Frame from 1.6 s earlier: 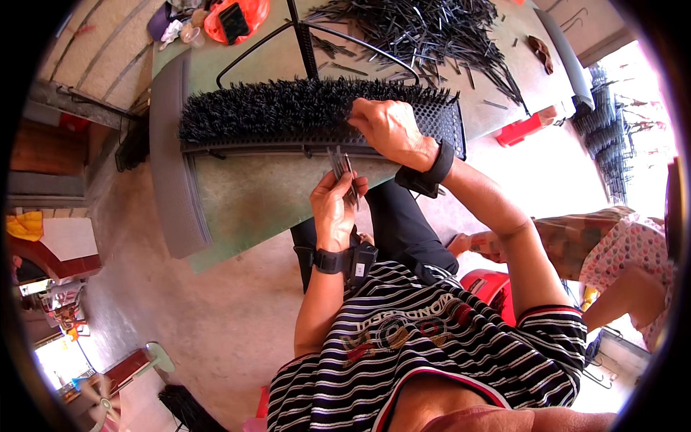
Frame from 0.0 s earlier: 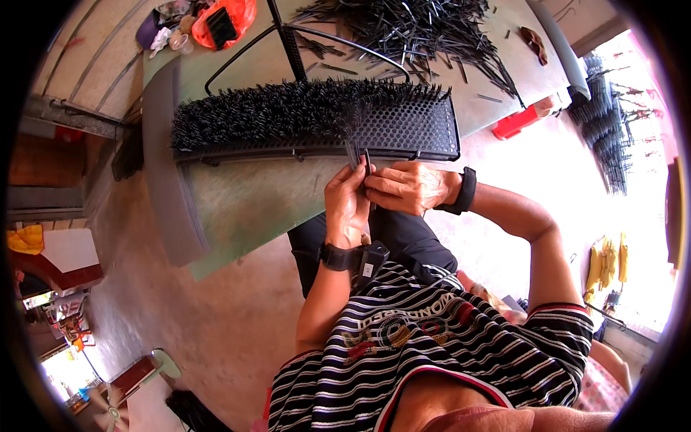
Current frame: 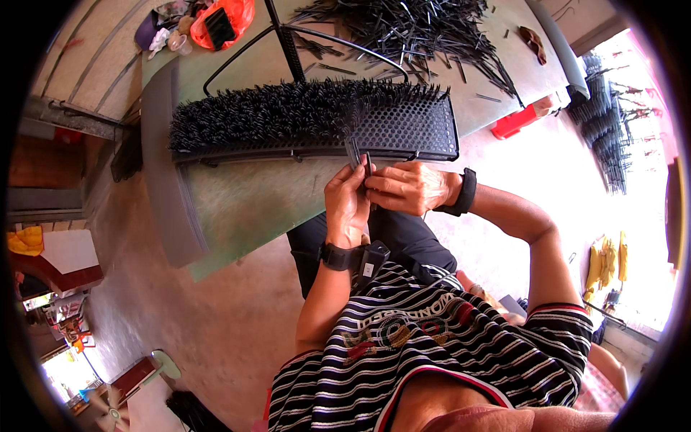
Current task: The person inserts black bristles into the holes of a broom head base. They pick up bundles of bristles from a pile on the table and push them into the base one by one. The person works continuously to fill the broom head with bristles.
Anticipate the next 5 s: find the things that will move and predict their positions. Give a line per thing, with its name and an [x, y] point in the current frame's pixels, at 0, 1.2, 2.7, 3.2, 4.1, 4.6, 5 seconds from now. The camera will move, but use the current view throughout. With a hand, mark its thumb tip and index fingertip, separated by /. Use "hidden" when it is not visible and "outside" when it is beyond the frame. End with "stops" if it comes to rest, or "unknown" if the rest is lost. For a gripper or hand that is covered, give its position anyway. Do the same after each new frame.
small bundle of black bristles: [358, 162] [371, 160] [447, 140] [445, 98] [424, 89] hidden hidden
left hand: [359, 166]/[364, 160] [373, 163]/[377, 154] [393, 154]/[405, 155] [427, 166]/[427, 158] [399, 119]/[399, 114] [392, 124]/[394, 117] [390, 129]/[391, 120]
right hand: [389, 195]/[374, 193] [374, 142]/[376, 136] [435, 140]/[434, 127] [439, 93]/[440, 87] [426, 91]/[426, 82] [459, 91]/[465, 78] [505, 98]/[518, 93]

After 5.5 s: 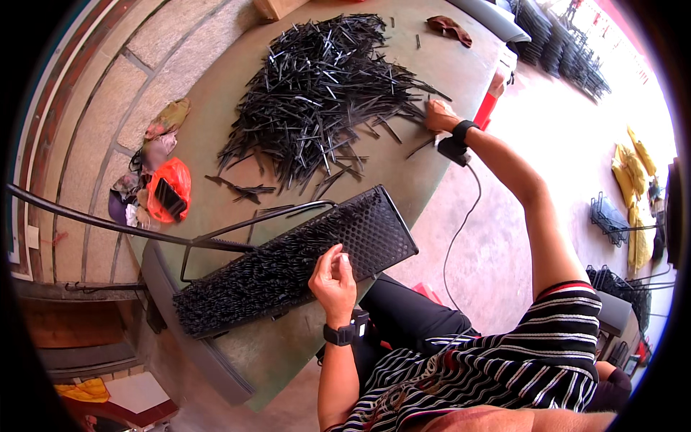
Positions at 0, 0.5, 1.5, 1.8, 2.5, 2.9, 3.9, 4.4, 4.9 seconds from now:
thick bundle of black bristles: hidden hidden hidden hidden hidden [361, 79] [325, 90] [291, 123] [276, 133]
left hand: [342, 255]/[338, 246] [345, 259]/[340, 250] [345, 259]/[340, 250] [346, 258]/[341, 249] [346, 258]/[340, 248] [346, 256]/[340, 246] [306, 178]/[300, 169] [265, 105]/[290, 108] [258, 113]/[273, 114]
right hand: [429, 120]/[434, 122] [377, 96]/[377, 54] [383, 108]/[391, 89] [381, 101]/[394, 82] [380, 108]/[389, 95] [373, 86]/[373, 77] [340, 114]/[341, 103] [296, 129]/[296, 118] [283, 137]/[275, 121]

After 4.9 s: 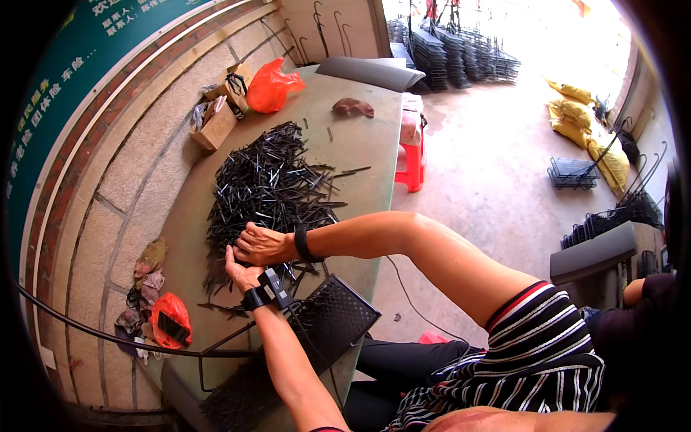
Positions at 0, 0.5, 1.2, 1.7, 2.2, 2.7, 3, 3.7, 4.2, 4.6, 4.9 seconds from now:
thick bundle of black bristles: [242, 255] [242, 264] [252, 250] [253, 251] [255, 260] [292, 355] [338, 403] outside outside [287, 430] outside
left hand: [223, 242]/[236, 240] [223, 257]/[230, 256] [230, 244]/[230, 245] [233, 240]/[231, 245] [230, 245]/[228, 247] [298, 345]/[296, 326] [345, 406]/[344, 387] [303, 425]/[309, 423] [283, 426]/[289, 424] stops
right hand: [247, 257]/[237, 247] [253, 255]/[249, 246] [263, 253]/[263, 251] [265, 260]/[266, 251] [272, 266]/[274, 257] [314, 286]/[312, 311] [301, 356]/[301, 377] outside/[280, 416] outside/[271, 420] outside/[277, 426] outside

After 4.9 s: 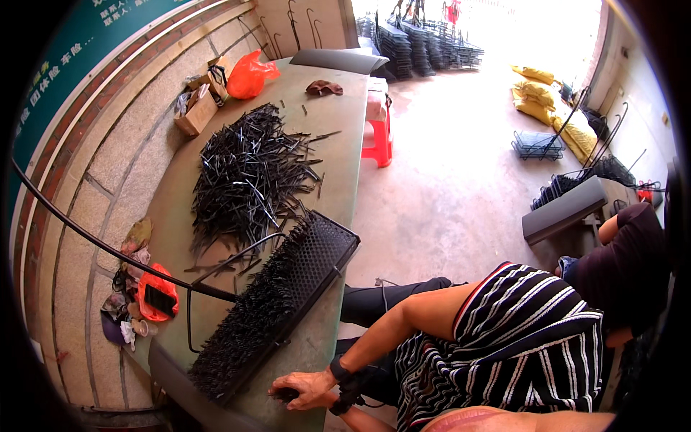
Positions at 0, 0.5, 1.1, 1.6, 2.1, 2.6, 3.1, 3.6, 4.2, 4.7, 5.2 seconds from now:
thick bundle of black bristles: [286, 394] [288, 395] [296, 372] [320, 342] [315, 329] [317, 320] [317, 318] [320, 312] [315, 309] [317, 303] [315, 310]
left hand: [272, 380]/[277, 377] [276, 384]/[276, 381] [298, 355]/[285, 352] [324, 341]/[324, 326] [329, 317]/[323, 311] [329, 308]/[322, 305] [331, 306]/[322, 302] [334, 305]/[326, 295] [320, 294]/[314, 291] [328, 290]/[322, 289] [326, 297]/[321, 297]
right hand: [291, 405]/[274, 389] [284, 378]/[284, 375] [301, 348]/[292, 355] [291, 338]/[287, 338] [314, 260]/[302, 249] [334, 228]/[322, 216] [318, 299]/[317, 297] [315, 288]/[318, 291] [350, 299]/[329, 296] [317, 280]/[320, 282] [287, 247]/[282, 239]

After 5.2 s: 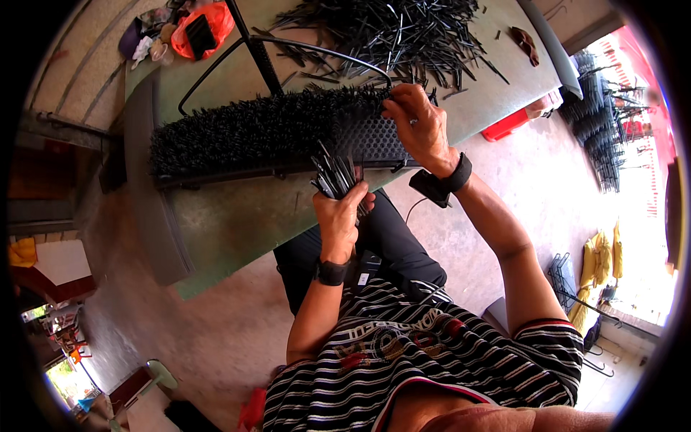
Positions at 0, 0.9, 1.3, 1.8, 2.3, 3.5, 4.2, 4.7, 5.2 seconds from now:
thick bundle of black bristles: [341, 181] [349, 176] [344, 179] [343, 180] [349, 178] [350, 180] [360, 179] [358, 178] [368, 181]
left hand: [364, 182]/[359, 176] [374, 177]/[368, 166] [367, 176]/[361, 167] [364, 174]/[358, 168] [370, 172]/[366, 168] [374, 173]/[367, 167] [382, 173]/[377, 168] [383, 172]/[379, 169] [391, 179]/[386, 170]
right hand: [390, 104]/[395, 92] [386, 133]/[383, 132] [398, 101]/[402, 95] [381, 110]/[385, 102] [401, 125]/[401, 114] [380, 116]/[382, 104] [405, 92]/[414, 89] [384, 113]/[395, 108] [408, 95]/[414, 85]

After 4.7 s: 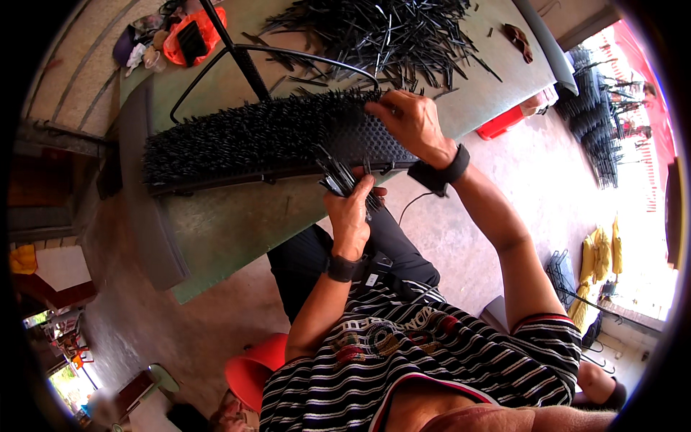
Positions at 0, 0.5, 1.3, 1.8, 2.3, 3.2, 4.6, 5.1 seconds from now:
thick bundle of black bristles: [347, 181] [356, 183] [358, 180] [365, 189] [362, 186] [359, 181] [366, 177] [368, 182]
left hand: [371, 175]/[367, 171] [380, 181]/[374, 173] [380, 178]/[377, 170] [382, 182]/[378, 167] [380, 181]/[376, 168] [380, 175]/[377, 170] [393, 180]/[386, 171] [378, 172]/[382, 168]
right hand: [371, 115]/[382, 110] [394, 97]/[400, 86] [374, 158]/[380, 157] [406, 89]/[412, 81] [396, 85]/[401, 75] [384, 149]/[381, 151] [371, 163]/[372, 148] [392, 129]/[389, 131]

